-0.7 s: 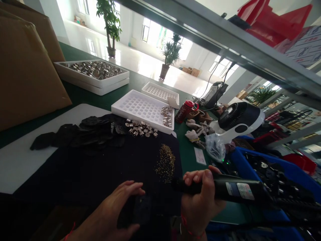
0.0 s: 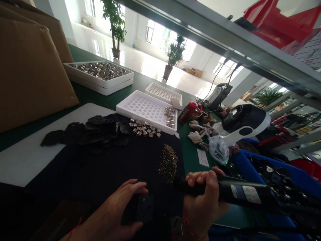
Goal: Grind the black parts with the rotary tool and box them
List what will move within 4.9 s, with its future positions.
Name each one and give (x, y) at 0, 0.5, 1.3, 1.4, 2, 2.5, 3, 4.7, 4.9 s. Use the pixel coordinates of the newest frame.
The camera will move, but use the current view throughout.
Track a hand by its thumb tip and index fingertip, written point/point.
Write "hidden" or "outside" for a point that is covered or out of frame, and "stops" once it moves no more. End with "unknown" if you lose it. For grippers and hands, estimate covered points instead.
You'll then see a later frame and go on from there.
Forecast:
black corded rotary tool: (225, 189) (214, 200) (197, 199) (191, 199) (225, 209) (215, 208) (218, 208) hidden (238, 218)
left hand: (128, 216)/(145, 187) (132, 219)/(145, 187) (134, 220)/(146, 187) (134, 220)/(147, 187) (131, 218)/(145, 187) (130, 217)/(145, 187) (135, 219)/(146, 186) (138, 220)/(147, 188) (133, 218)/(146, 188)
right hand: (210, 169)/(213, 169) (197, 179)/(197, 175) (174, 177)/(178, 186) (169, 177)/(173, 186) (207, 185)/(212, 183) (200, 186)/(203, 185) (202, 185)/(203, 185) unknown

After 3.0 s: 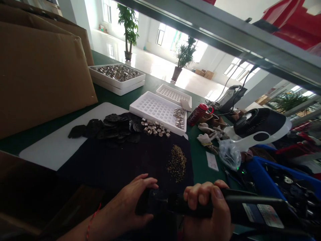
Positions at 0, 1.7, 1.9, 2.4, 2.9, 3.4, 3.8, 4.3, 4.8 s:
black corded rotary tool: (231, 208) hidden (252, 220) (240, 195) (232, 188) (232, 195) (232, 196) (241, 204) (249, 214)
black plastic part: (153, 202) (153, 199) (154, 201) (154, 202) (155, 202) (154, 203) (169, 198) (171, 197) (163, 201)
left hand: (144, 212)/(156, 182) (147, 213)/(157, 184) (143, 211)/(156, 184) (141, 209)/(154, 183) (141, 210)/(154, 184) (141, 212)/(156, 183) (163, 219)/(179, 172) (163, 214)/(182, 170) (155, 219)/(171, 176)

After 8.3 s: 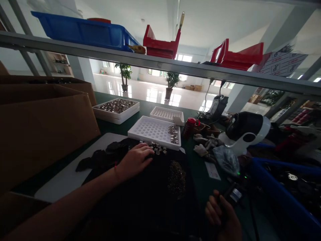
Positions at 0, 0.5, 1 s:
left hand: (150, 156)/(152, 154) (160, 162)/(163, 158) (153, 216)/(162, 201)

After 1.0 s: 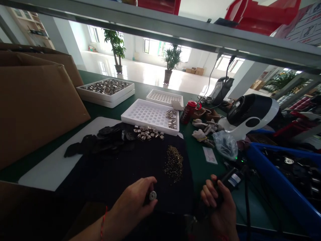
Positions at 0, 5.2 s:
black corded rotary tool: (225, 187) (174, 212)
left hand: (148, 199)/(158, 186) (143, 219)/(153, 180)
right hand: (217, 180)/(213, 180) (157, 216)/(160, 202)

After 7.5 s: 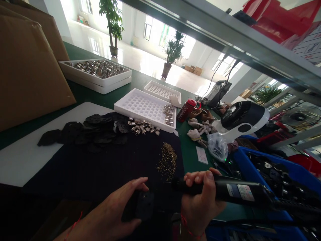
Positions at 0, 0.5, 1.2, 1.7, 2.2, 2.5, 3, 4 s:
black corded rotary tool: (221, 189) (211, 199) (194, 193) (198, 198) (222, 189) (218, 184) (217, 182) (197, 189)
left hand: (129, 215)/(147, 181) (131, 218)/(147, 181) (132, 219)/(149, 182) (132, 219)/(148, 186) (129, 217)/(147, 185) (129, 216)/(147, 185) (130, 217)/(147, 185) (133, 222)/(148, 185)
right hand: (207, 169)/(210, 169) (192, 178)/(195, 175) (171, 172)/(175, 181) (177, 177)/(181, 182) (207, 168)/(210, 170) (205, 165)/(207, 167) (202, 162)/(206, 165) (179, 171)/(182, 170)

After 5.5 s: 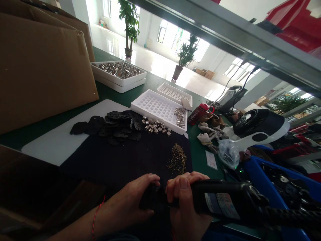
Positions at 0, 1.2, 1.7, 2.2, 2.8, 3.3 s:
black corded rotary tool: hidden (230, 182) (239, 197) (225, 208) (223, 210) (220, 209)

